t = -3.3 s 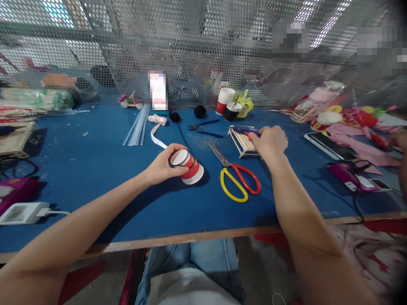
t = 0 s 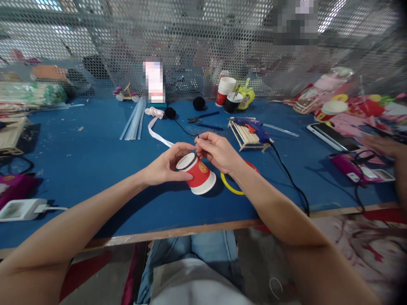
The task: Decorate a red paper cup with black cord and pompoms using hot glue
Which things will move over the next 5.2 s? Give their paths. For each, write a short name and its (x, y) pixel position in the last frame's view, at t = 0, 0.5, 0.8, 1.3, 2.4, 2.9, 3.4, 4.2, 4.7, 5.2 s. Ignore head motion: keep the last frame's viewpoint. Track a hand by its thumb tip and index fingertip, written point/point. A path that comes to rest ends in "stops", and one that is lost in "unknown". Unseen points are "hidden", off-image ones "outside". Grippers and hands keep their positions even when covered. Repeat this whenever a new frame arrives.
red paper cup: (198, 174) (200, 179) (200, 178) (196, 172) (196, 170) (192, 160) (193, 158) (197, 163) (197, 162) (194, 165)
black cord: (196, 151) (193, 152) (192, 151) (190, 156) (190, 157) (187, 154) (186, 153) (193, 157) (194, 156) (190, 156)
left hand: (191, 179)/(196, 150) (192, 185)/(201, 157) (191, 183)/(198, 159) (189, 177)/(192, 153) (190, 176)/(191, 154) (189, 173)/(190, 147) (191, 171)/(188, 141) (192, 173)/(193, 147) (192, 170)/(190, 145) (192, 169)/(189, 147)
right hand: (196, 140)/(198, 142) (190, 147)/(192, 148) (194, 146)/(194, 145) (194, 158)/(189, 147) (191, 161)/(187, 148) (191, 173)/(187, 149) (190, 173)/(192, 150) (194, 152)/(197, 153) (201, 150)/(198, 148) (195, 156)/(197, 157)

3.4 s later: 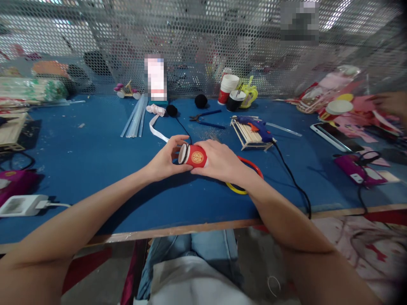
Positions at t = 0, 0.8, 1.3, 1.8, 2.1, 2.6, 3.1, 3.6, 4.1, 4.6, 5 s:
red paper cup: (195, 157) (198, 161) (199, 161) (196, 164) (197, 164) (194, 158) (187, 158) (186, 157) (188, 158) stops
blue hot glue gun: (259, 128) (259, 128) (259, 128) (259, 128) (259, 128) (259, 128) (259, 128) (259, 128) (255, 125) (241, 132) (221, 143)
black cord: (188, 152) (195, 155) (195, 154) (192, 154) (192, 153) (190, 150) (185, 151) (187, 149) (185, 149) (182, 149) (179, 148)
left hand: (193, 170)/(190, 139) (193, 172)/(195, 145) (194, 169)/(191, 143) (193, 167)/(191, 145) (193, 168)/(192, 145) (190, 159)/(186, 138) (191, 155)/(182, 137) (190, 153)/(180, 136) (191, 158)/(183, 136) (190, 158)/(185, 137) (190, 156)/(183, 142)
right hand: (191, 172)/(194, 149) (196, 150)/(199, 152) (203, 148)/(200, 147) (197, 154)/(199, 156) (198, 153)/(201, 156) (197, 151)/(198, 153) (194, 155)/(195, 155) (201, 149)/(201, 149) (256, 132)/(259, 133) unknown

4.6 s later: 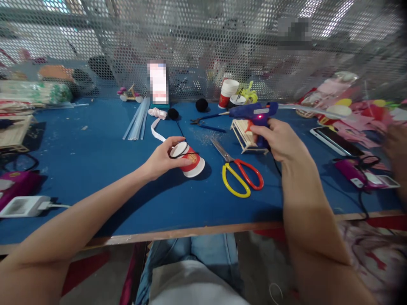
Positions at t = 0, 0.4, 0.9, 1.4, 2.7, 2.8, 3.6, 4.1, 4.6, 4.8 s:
blue hot glue gun: (241, 136) (222, 146) (217, 153) (220, 151) stops

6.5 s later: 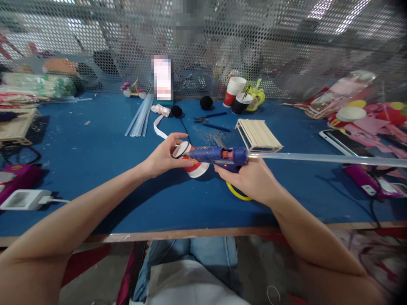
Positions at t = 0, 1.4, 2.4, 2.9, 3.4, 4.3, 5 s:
red paper cup: (193, 163) (193, 162) (194, 161) (194, 163) (198, 174) (199, 178) (198, 178)
blue hot glue gun: (223, 156) (225, 154) (246, 125) (261, 128) (266, 136) stops
black cord: (183, 152) (183, 152) (187, 151) (188, 152) (194, 159) (197, 163) (196, 164)
left hand: (193, 164)/(188, 138) (193, 164)/(189, 137) (193, 165)/(189, 138) (193, 167)/(190, 139) (195, 177)/(197, 145) (195, 182)/(200, 148) (194, 182)/(200, 148)
right hand: (216, 166)/(218, 166) (218, 165)/(220, 167) (236, 137)/(243, 137) (260, 130)/(269, 138) (202, 167)/(202, 160) (205, 163)/(205, 164) (207, 165)/(209, 165)

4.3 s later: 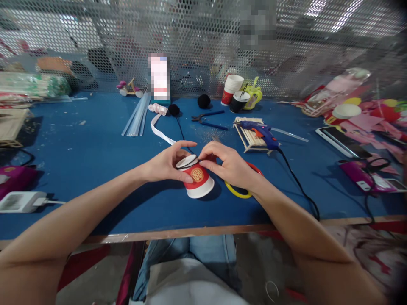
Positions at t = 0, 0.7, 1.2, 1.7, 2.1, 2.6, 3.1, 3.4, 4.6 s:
left hand: (192, 181)/(198, 147) (192, 181)/(198, 147) (193, 180)/(198, 148) (194, 181)/(198, 148) (194, 181)/(199, 147) (194, 182)/(200, 147) (194, 184)/(201, 148) (194, 185)/(201, 148) (195, 179)/(184, 164)
right hand: (202, 162)/(203, 162) (205, 164)/(207, 164) (202, 163)/(203, 167) (202, 161)/(204, 165) (203, 161)/(204, 164) (204, 160)/(205, 164) (204, 161)/(200, 158) (204, 161)/(194, 159) (205, 159)/(199, 159)

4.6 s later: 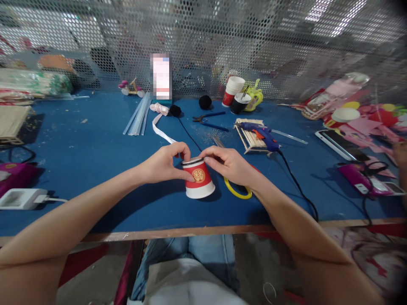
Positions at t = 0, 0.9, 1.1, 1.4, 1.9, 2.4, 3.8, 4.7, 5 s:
red paper cup: (198, 177) (200, 178) (199, 178) (199, 178) (199, 178) (198, 178) (207, 173) stops
black cord: (197, 161) (198, 162) (198, 162) (197, 162) (197, 162) (197, 162) (203, 161) (205, 157) (201, 157)
left hand: (196, 179)/(186, 164) (186, 168)/(187, 166) (185, 167)/(187, 166) (185, 167)/(187, 166) (184, 168)/(187, 166) (189, 171)/(188, 164) (203, 183)/(201, 158) (203, 188)/(210, 162) (204, 187)/(205, 161)
right hand: (207, 159)/(200, 159) (208, 159)/(201, 159) (207, 159)/(200, 160) (208, 159)/(200, 160) (207, 159)/(200, 160) (207, 159)/(200, 160) (208, 156)/(208, 161) (209, 145)/(198, 147) (221, 135)/(216, 133)

